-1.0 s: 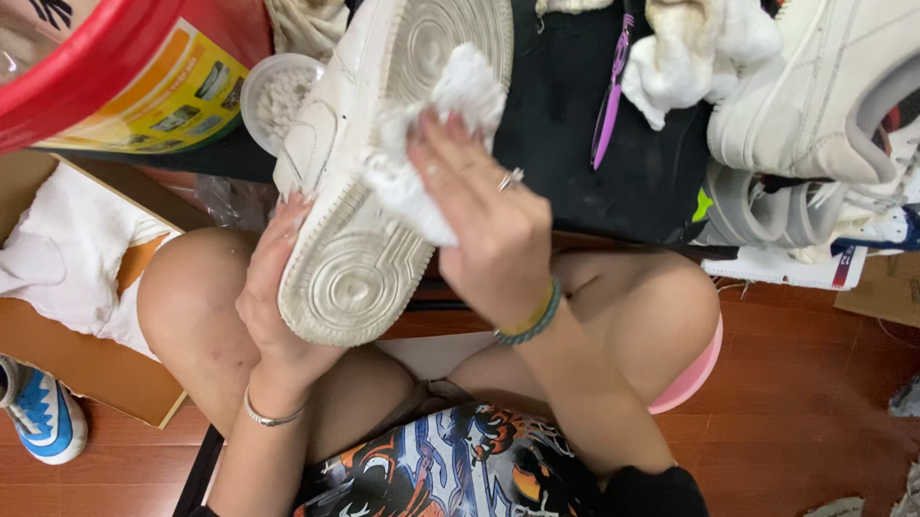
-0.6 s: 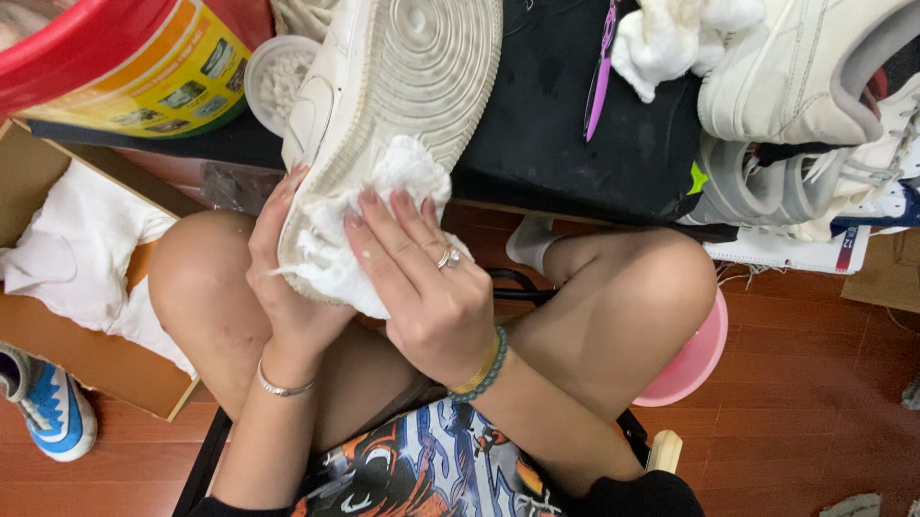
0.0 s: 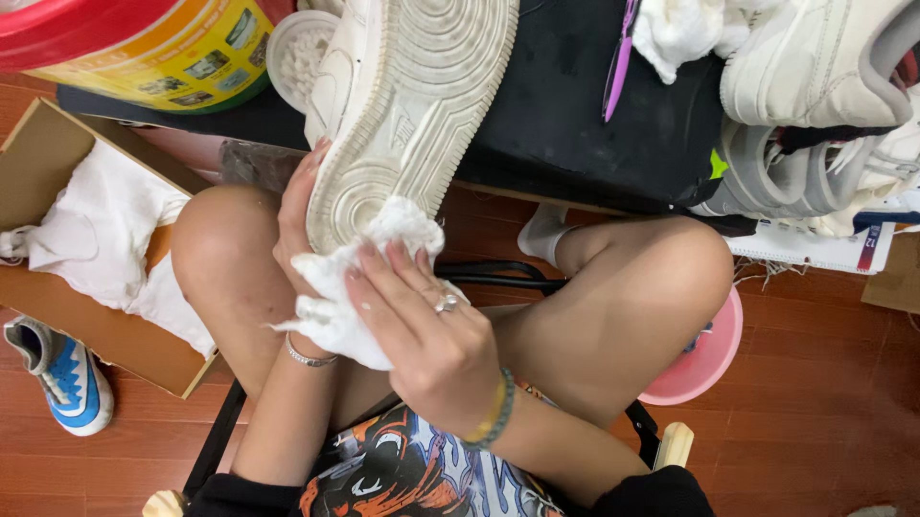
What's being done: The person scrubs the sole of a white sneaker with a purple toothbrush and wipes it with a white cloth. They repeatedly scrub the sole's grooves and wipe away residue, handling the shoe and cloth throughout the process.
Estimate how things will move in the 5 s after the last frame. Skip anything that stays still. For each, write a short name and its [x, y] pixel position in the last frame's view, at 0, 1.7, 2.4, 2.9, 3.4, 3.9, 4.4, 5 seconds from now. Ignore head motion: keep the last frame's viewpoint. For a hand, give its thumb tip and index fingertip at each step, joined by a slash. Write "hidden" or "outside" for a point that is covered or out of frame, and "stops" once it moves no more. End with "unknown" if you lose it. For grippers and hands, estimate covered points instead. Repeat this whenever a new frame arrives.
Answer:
white sneaker: [398, 103] [385, 109] [400, 102] [395, 118] [407, 115] [386, 125] [404, 129] [394, 131]
white wiping cloth: [362, 281] hidden [349, 222] [482, 171] [385, 295] [421, 93] [426, 245] [431, 87]
left hand: [396, 222]/[311, 171] [400, 206]/[314, 154] [379, 209]/[330, 159] [405, 212]/[321, 164] [388, 213]/[323, 170] [407, 211]/[318, 167] [411, 221]/[322, 177] [409, 236]/[312, 169]

